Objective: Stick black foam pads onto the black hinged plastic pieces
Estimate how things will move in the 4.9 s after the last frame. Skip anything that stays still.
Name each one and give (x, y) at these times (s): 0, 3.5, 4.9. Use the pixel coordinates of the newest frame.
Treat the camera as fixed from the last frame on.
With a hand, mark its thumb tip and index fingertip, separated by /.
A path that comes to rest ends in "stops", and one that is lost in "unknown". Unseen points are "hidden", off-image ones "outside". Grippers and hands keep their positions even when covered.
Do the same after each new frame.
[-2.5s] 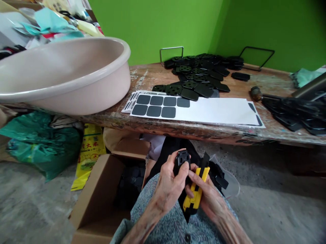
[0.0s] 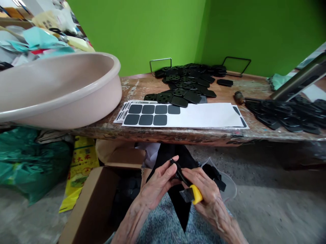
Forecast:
yellow utility knife: (193, 195) (248, 117) (235, 112)
black hinged plastic piece: (180, 174) (214, 117) (204, 115)
left hand: (175, 165)/(179, 156) (173, 106)/(175, 116) (171, 105)/(171, 105)
right hand: (191, 189)/(181, 173) (237, 105)/(234, 110) (236, 105)/(234, 105)

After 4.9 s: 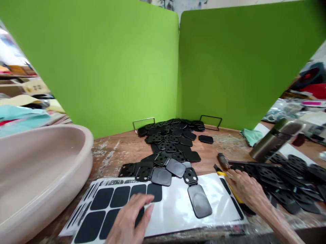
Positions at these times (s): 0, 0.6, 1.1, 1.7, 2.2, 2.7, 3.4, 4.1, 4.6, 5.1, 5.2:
yellow utility knife: (229, 186) hidden hidden hidden hidden hidden hidden (235, 207) stops
black hinged plastic piece: hidden hidden hidden hidden hidden (165, 126) (160, 129) (153, 241) outside outside outside
pile of black hinged plastic pieces: (171, 141) (172, 139) (163, 146) (163, 147) (164, 148) (165, 151) (165, 149) (168, 153) stops
left hand: (152, 208)/(154, 199) (135, 144)/(132, 143) (132, 145)/(133, 141) (135, 142)/(132, 139) (136, 142)/(133, 139) (135, 144)/(134, 142) (134, 143)/(134, 141) (147, 243)/(144, 212) outside outside outside
right hand: (228, 177)/(225, 174) (158, 145)/(158, 138) (143, 149)/(145, 143) (143, 142)/(145, 139) (154, 138)/(154, 133) (164, 128)/(165, 124) (160, 129)/(160, 128) outside/(157, 231) outside outside outside

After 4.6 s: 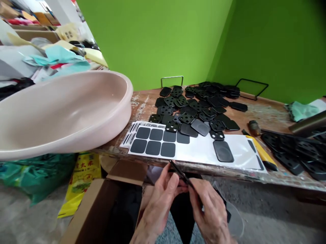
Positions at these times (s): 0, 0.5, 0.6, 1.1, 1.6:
black hinged plastic piece: (181, 174) (188, 182) (189, 183) (195, 187) (194, 186)
left hand: (176, 173)/(178, 161) (178, 182)/(185, 168) (180, 181)/(187, 173) (179, 188)/(186, 200) (177, 181)/(181, 167)
right hand: (194, 191)/(188, 181) (206, 197)/(200, 184) (209, 196)/(203, 185) (224, 183)/(215, 178) (218, 186)/(210, 183)

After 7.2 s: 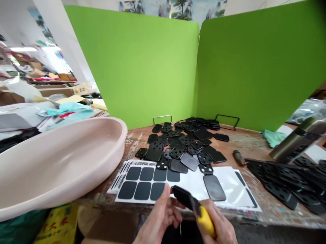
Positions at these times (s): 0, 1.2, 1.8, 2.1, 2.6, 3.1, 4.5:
yellow utility knife: (204, 218) outside outside outside outside outside outside
black hinged plastic piece: (184, 197) (186, 243) outside outside outside outside (172, 241)
left hand: (172, 192)/(183, 197) outside outside outside/(178, 230) (162, 231)/(175, 223) outside/(176, 229) (154, 212)/(156, 200)
right hand: (198, 216)/(195, 205) outside outside outside outside outside (198, 241)/(197, 234)

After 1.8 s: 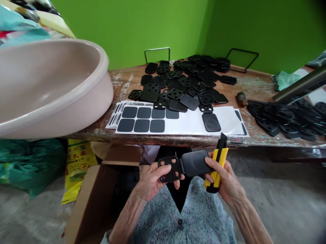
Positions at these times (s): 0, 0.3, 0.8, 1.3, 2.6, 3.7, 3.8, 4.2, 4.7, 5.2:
yellow utility knife: (216, 165) (211, 174) (209, 175) (183, 174) (200, 160) (233, 121) (232, 121) (219, 128) (182, 168) (203, 170)
black hinged plastic piece: (183, 166) (185, 165) (180, 162) (167, 162) (167, 156) (132, 94) stops
black hinged plastic piece: hidden hidden hidden hidden hidden (150, 74) (150, 72) (179, 93) (173, 149) (179, 163)
left hand: (171, 166)/(177, 164) (163, 165)/(172, 149) (158, 150)/(169, 146) (169, 158)/(170, 149) (149, 137)/(151, 130) (163, 75)/(156, 70) (163, 69)/(157, 66) (182, 80)/(177, 68) (175, 143)/(170, 137) (171, 158)/(179, 163)
right hand: (206, 157)/(206, 158) (204, 162)/(205, 163) (203, 163)/(205, 165) (189, 175)/(181, 163) (190, 154)/(188, 152) (234, 118)/(236, 114) (234, 117)/(236, 113) (220, 114)/(203, 120) (189, 166)/(182, 152) (199, 171)/(193, 168)

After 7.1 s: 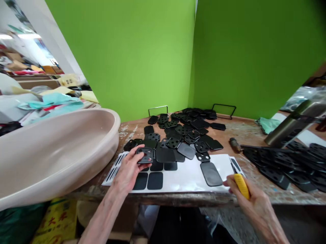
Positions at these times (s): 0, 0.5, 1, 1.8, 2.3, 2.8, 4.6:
yellow utility knife: (240, 184) (240, 170) (239, 167) outside (231, 243) outside (242, 171)
black hinged plastic piece: (156, 155) (150, 142) (150, 142) (150, 142) (150, 142) (150, 142) hidden
black hinged plastic piece: hidden hidden (174, 115) (184, 222) (189, 241) (193, 242) (151, 140)
left hand: (146, 154)/(146, 147) (163, 126)/(160, 124) (177, 118)/(174, 113) (178, 217)/(184, 213) (175, 240)/(180, 237) outside/(173, 216) (167, 121)/(163, 116)
right hand: (226, 182)/(226, 180) (241, 166)/(242, 160) (238, 164)/(238, 159) outside/(198, 229) (212, 238)/(214, 240) (215, 238)/(218, 241) (245, 166)/(244, 162)

